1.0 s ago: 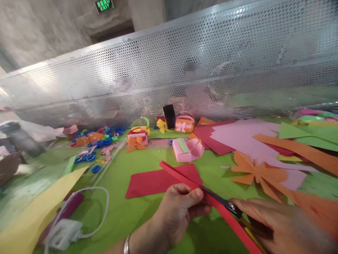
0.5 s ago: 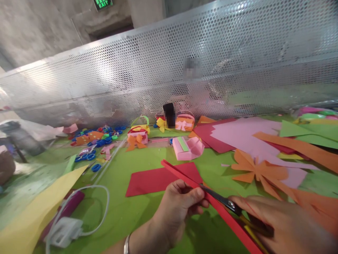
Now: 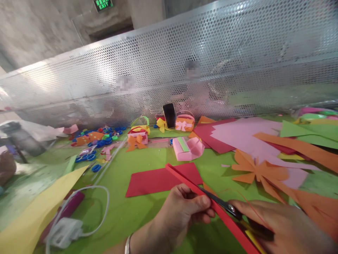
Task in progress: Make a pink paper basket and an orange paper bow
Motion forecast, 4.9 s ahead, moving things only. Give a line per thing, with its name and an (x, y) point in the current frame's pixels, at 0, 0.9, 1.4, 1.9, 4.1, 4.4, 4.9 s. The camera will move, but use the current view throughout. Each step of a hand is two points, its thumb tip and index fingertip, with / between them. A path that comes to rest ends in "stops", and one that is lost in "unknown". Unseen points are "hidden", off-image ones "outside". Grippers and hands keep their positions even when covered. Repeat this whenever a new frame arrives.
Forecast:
long red paper strip: (218, 208) (218, 206) (222, 209) (223, 212) (225, 212) (228, 216) (228, 216)
left hand: (218, 201)/(212, 202) (210, 189)/(206, 190) (214, 192)/(212, 195) (218, 195)/(215, 198) (211, 189)/(208, 190) (212, 189)/(208, 191) (214, 191)/(210, 194)
right hand: (247, 222)/(225, 214) (247, 220)/(228, 213) (247, 222)/(225, 211) (248, 226)/(225, 215) (246, 222)/(223, 203) (252, 221)/(224, 199) (243, 228)/(216, 206)

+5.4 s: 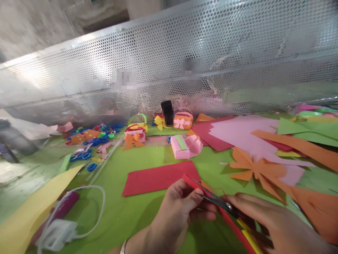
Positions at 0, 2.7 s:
left hand: (213, 188)/(210, 191) (217, 197)/(216, 197)

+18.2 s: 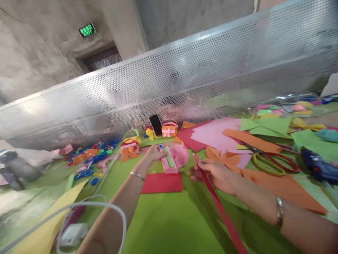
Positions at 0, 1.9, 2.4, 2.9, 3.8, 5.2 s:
long red paper strip: (219, 205) (248, 177) (250, 180) (246, 179) (247, 178) (252, 185)
pink paper basket with green stripe: hidden (177, 188) (180, 191) (181, 192) (182, 193) (187, 199)
right hand: (193, 160)/(190, 161) (202, 176)/(205, 183) (198, 177)/(202, 183) (198, 179)/(201, 184) (201, 179)/(204, 185) (202, 182)/(201, 188)

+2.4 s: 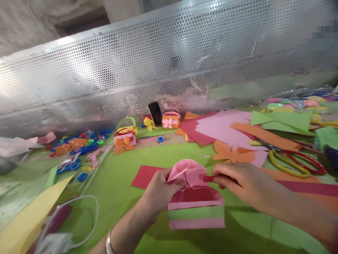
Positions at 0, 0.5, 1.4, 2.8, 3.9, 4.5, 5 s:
long red paper strip: (288, 186) (281, 184) (280, 183) (285, 191) (276, 185) (271, 183) (277, 185)
pink paper basket with green stripe: (194, 198) (196, 199) (197, 201) (202, 206) (205, 208) (208, 211) (205, 210)
left hand: (186, 184)/(187, 189) (189, 184)/(188, 190) (192, 184)/(190, 192) (197, 190)/(192, 197) (198, 192)/(198, 198) (201, 189)/(199, 199) (202, 192)/(199, 198)
right hand: (212, 177)/(216, 184) (211, 179)/(215, 186) (213, 179)/(218, 186) (215, 182)/(213, 189) (215, 183)/(221, 193) stops

